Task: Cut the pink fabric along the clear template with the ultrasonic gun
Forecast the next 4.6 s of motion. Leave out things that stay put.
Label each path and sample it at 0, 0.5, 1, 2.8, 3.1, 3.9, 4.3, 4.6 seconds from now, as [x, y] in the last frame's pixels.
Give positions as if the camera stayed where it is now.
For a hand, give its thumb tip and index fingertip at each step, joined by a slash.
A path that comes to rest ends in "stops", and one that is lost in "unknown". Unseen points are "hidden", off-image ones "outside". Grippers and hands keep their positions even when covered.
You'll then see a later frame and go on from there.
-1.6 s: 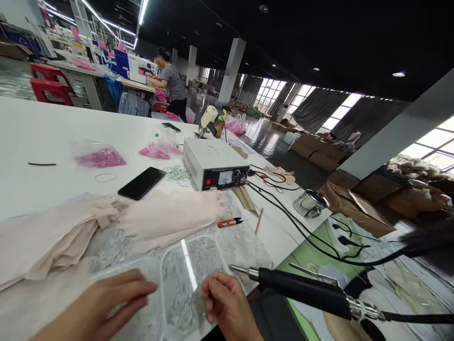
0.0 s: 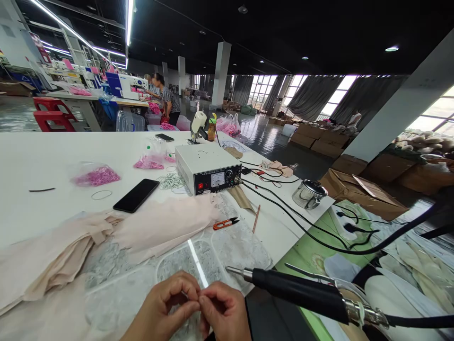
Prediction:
orange thread snips: [226, 224] [226, 224] [226, 224] hidden [216, 244] [199, 284] [196, 288] [196, 290]
left hand: [199, 301]/[192, 310] [201, 307]/[194, 319] [196, 309]/[190, 326] unknown
right hand: [197, 298]/[190, 306] [197, 303]/[199, 308] [198, 307]/[203, 302] [230, 281]/[217, 284] [233, 273]/[219, 285] [217, 283]/[206, 299] [209, 285]/[203, 306] [207, 290]/[201, 309]

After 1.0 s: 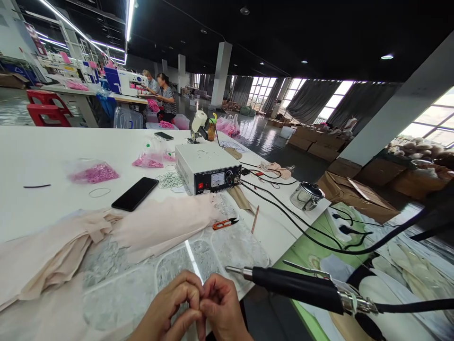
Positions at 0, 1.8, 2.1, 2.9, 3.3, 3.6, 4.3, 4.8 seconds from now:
orange thread snips: [225, 224] hidden [216, 243] [200, 283] [197, 288] [196, 289] stops
right hand: [199, 306]/[203, 301] [230, 280]/[217, 283] [234, 272]/[218, 284] [217, 282]/[206, 298] [210, 284]/[203, 305] [208, 289]/[201, 308] [204, 293]/[200, 312] [205, 294]/[199, 314]

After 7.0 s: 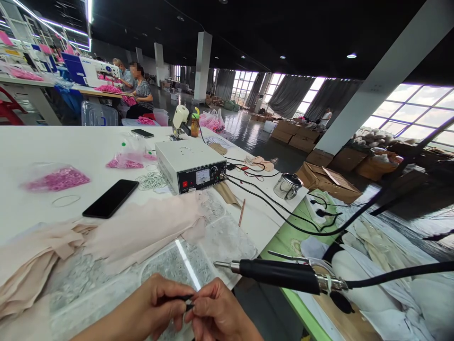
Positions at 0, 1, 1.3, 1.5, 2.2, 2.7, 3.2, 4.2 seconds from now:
orange thread snips: [184, 301] [185, 301] [181, 293] [182, 297] [178, 307] [180, 308] [177, 301] [176, 307]
left hand: [196, 308]/[192, 334] [198, 304]/[196, 328] [195, 294]/[188, 313] [196, 299]/[180, 318] [192, 313]/[203, 310] [192, 310]/[197, 325] [185, 303]/[193, 294] [188, 319]/[191, 318]
right hand: [192, 304]/[184, 322] [192, 302]/[186, 320] [195, 292]/[188, 312] [194, 294]/[188, 322] [187, 311]/[182, 332] [190, 310]/[179, 331] [194, 299]/[184, 322] [184, 308]/[177, 337]

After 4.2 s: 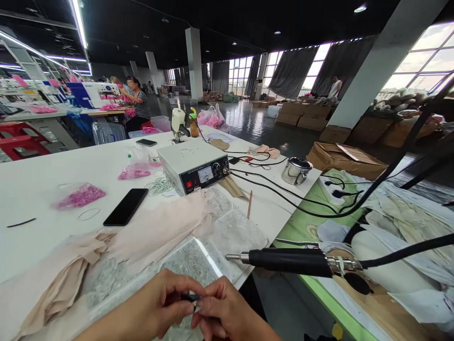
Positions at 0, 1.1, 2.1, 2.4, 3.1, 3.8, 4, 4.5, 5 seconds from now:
orange thread snips: [189, 299] [190, 304] [190, 307] [189, 308] [188, 306] [186, 311] stops
left hand: [200, 310]/[205, 309] [206, 307]/[193, 314] [205, 312]/[198, 326] [205, 312]/[197, 332] [198, 315]/[196, 330] [195, 318]/[203, 330] [193, 321]/[207, 334] [200, 319]/[214, 322] [198, 320]/[208, 319]
right hand: [195, 300]/[194, 326] [195, 299]/[203, 323] [198, 299]/[206, 322] [197, 303]/[203, 323] [196, 301]/[198, 327] [193, 306]/[197, 328] [194, 306]/[197, 327] [196, 303]/[200, 326] [196, 304]/[200, 324]

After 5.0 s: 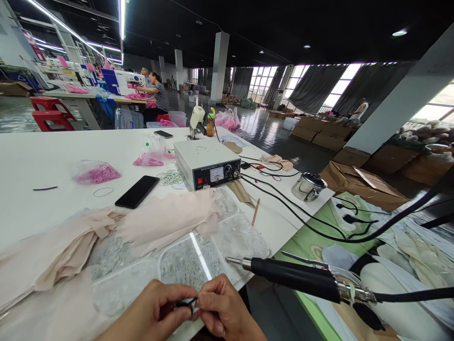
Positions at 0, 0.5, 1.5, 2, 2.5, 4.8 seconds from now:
orange thread snips: [186, 303] [189, 298] [189, 301] [188, 302] [187, 300] [180, 311]
left hand: [194, 312]/[203, 314] [203, 301]/[202, 311] [191, 318]/[204, 325] [190, 319]/[203, 330] [192, 316]/[207, 314] [181, 330]/[203, 329]
right hand: [196, 296]/[196, 317] [198, 290]/[196, 314] [194, 306]/[196, 326] [193, 313]/[196, 332] [191, 318]/[194, 330] [180, 319]/outside

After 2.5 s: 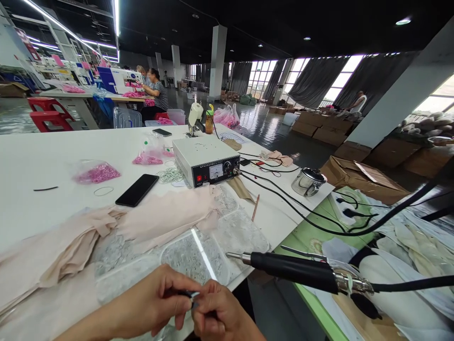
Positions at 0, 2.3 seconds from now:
orange thread snips: [187, 295] [181, 305]
left hand: [192, 309]/[208, 307] [183, 323]/[204, 321]
right hand: [192, 311]/[195, 323] [181, 312]/[181, 338]

